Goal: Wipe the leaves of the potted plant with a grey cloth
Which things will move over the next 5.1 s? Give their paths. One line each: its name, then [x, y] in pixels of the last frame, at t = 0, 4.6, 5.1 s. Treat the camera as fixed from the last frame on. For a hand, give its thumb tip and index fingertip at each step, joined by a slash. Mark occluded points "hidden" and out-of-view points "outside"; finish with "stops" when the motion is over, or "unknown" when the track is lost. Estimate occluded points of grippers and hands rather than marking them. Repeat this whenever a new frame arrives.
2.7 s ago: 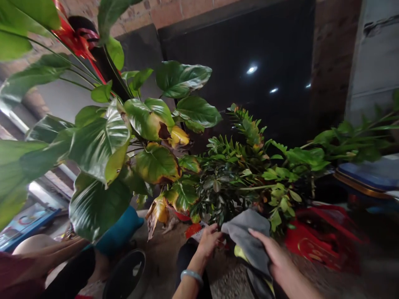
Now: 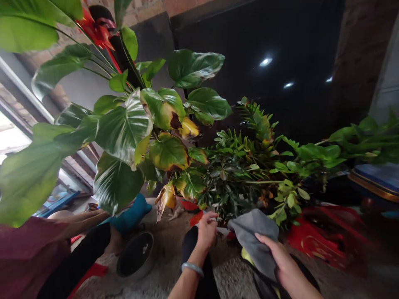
grey cloth with yellow underside: [256, 238] [259, 200] [272, 210]
left hand: [217, 222]/[217, 215] [211, 208]/[212, 208] [225, 206]/[221, 212]
right hand: [255, 230]/[255, 231] [261, 196]/[260, 193] [273, 207]/[270, 207]

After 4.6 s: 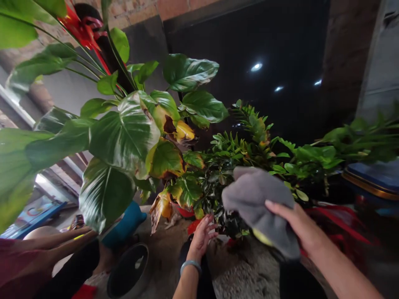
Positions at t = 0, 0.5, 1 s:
grey cloth with yellow underside: [261, 206] [275, 216] [264, 229]
left hand: [210, 215]/[211, 214] [225, 212]/[220, 219] [226, 216]/[221, 222]
right hand: [263, 201]/[260, 197] [276, 213]/[272, 212] [272, 232]/[269, 221]

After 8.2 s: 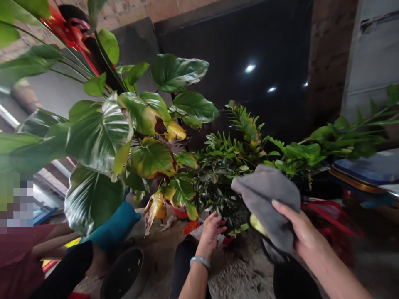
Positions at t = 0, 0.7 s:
grey cloth with yellow underside: [268, 203] [258, 182]
right hand: [268, 201]/[266, 200] [252, 192]/[255, 191]

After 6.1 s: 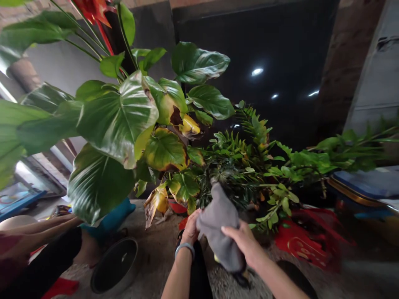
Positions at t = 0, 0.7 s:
grey cloth with yellow underside: [221, 226] [241, 236]
right hand: [223, 225]/[223, 220] [246, 224]/[245, 221]

